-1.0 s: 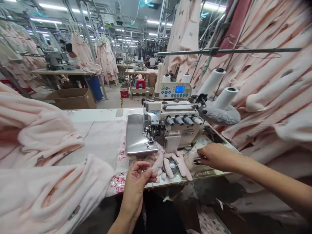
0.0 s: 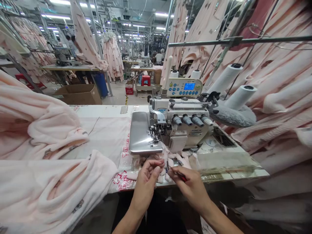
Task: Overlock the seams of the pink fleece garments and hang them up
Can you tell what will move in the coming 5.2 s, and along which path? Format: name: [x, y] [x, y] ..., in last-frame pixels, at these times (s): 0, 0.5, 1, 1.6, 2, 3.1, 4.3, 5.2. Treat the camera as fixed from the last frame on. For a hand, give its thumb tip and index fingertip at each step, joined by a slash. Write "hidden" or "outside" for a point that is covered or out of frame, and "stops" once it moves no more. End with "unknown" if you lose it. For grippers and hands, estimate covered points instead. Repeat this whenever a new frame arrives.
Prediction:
red thread snips: [177, 174] [185, 183] [170, 177] [169, 175] [172, 183] [218, 165] stops
long dark metal tweezers: hidden hidden hidden hidden hidden [258, 161] [188, 156] [167, 151]
left hand: [160, 164]/[162, 163] [159, 183]/[154, 177] [167, 193]/[165, 173] [163, 189]/[164, 169] [163, 186]/[164, 168] [159, 149]/[165, 157] [157, 139]/[163, 157] [146, 132]/[147, 137]
right hand: [170, 170]/[169, 177] [180, 191]/[174, 179] [177, 178]/[177, 174] [176, 175]/[177, 170] [178, 184]/[177, 178] [239, 149]/[217, 143] [174, 156]/[179, 155] [160, 141]/[157, 141]

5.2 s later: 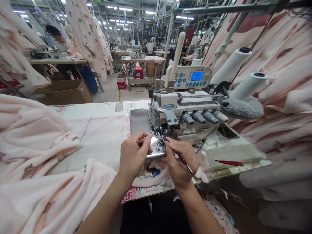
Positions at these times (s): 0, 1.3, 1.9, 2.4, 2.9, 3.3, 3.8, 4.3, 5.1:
long dark metal tweezers: [180, 158] [178, 155] [179, 155] [178, 150] [162, 145] [172, 142] [175, 146] [175, 145] [169, 138]
left hand: [152, 136]/[153, 141] [152, 137]/[152, 143] [151, 137]/[152, 143] [148, 140]/[150, 147] [146, 142]/[150, 147] stops
right hand: [169, 145]/[168, 146] [167, 144]/[166, 144] [167, 144]/[165, 143] [166, 144]/[166, 143] [154, 138]/[153, 138] [160, 136]/[158, 136] [166, 143]/[163, 142] [165, 142]/[164, 141] [162, 139]/[159, 137]

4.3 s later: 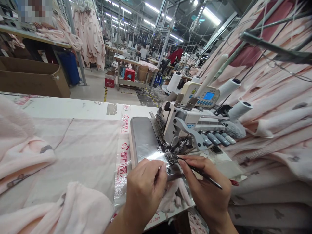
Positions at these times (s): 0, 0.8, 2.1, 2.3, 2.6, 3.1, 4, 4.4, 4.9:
long dark metal tweezers: [199, 172] [192, 163] [199, 175] [193, 171] [185, 165] [197, 168] [204, 170] [227, 178] [237, 179]
left hand: [162, 166]/[165, 170] [162, 167]/[165, 171] [162, 167]/[166, 170] [161, 167]/[166, 170] [161, 168]/[166, 171] [161, 168]/[166, 170] [161, 168]/[166, 170] [161, 167]/[165, 166] [165, 153]/[166, 164]
right hand: [183, 164]/[186, 165] [180, 162]/[180, 160] [184, 167]/[186, 166] [180, 164]/[179, 162] [173, 156]/[173, 158] [181, 161]/[181, 160] [184, 161]/[188, 163] [198, 164]/[212, 167] [202, 166]/[213, 170]

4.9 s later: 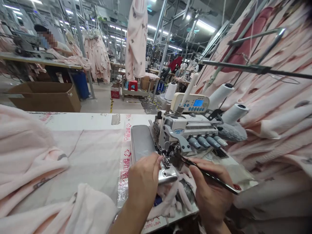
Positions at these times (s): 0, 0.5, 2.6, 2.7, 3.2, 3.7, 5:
long dark metal tweezers: [211, 175] [208, 163] hidden [219, 160] stops
right hand: [189, 167]/[197, 169] [193, 158]/[194, 161] unknown

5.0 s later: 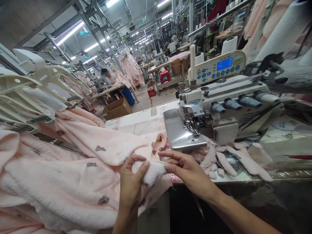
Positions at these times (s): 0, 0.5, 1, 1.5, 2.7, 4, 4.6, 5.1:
pink fleece garment with bear print: [116, 144] [113, 141] [112, 142] [112, 142] [112, 139] [116, 148] stops
left hand: [149, 158]/[143, 159] [148, 145]/[141, 145] [145, 150]/[138, 150] [146, 154]/[138, 152] [152, 163]/[151, 164] unknown
right hand: [163, 163]/[156, 153] [165, 154]/[160, 143] [162, 159]/[156, 145] [162, 158]/[158, 147] [159, 170]/[160, 171] [157, 172]/[159, 181] [163, 176]/[161, 179] [165, 178]/[164, 178]

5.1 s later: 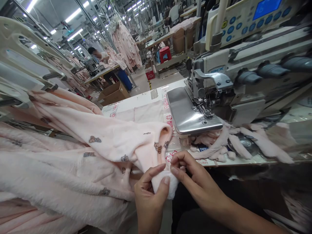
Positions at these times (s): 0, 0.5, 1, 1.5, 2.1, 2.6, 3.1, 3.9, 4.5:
pink fleece garment with bear print: [115, 137] [114, 137] [114, 138] [114, 137] [114, 138] [115, 138] [115, 138] [115, 139] [110, 142]
left hand: [168, 177]/[166, 167] [164, 176]/[164, 166] [162, 175]/[163, 165] [169, 177]/[164, 164] [164, 176]/[158, 165] [165, 175]/[156, 164] [157, 171]/[149, 163] [146, 171]/[141, 164] [150, 176]/[156, 169]
right hand: [173, 167]/[172, 167] [174, 167]/[173, 169] [173, 168]/[172, 169] [173, 169]/[172, 170] [169, 171]/[173, 181] [169, 175]/[169, 179] [169, 171]/[168, 169] [166, 165]/[170, 175] [165, 165]/[172, 176]

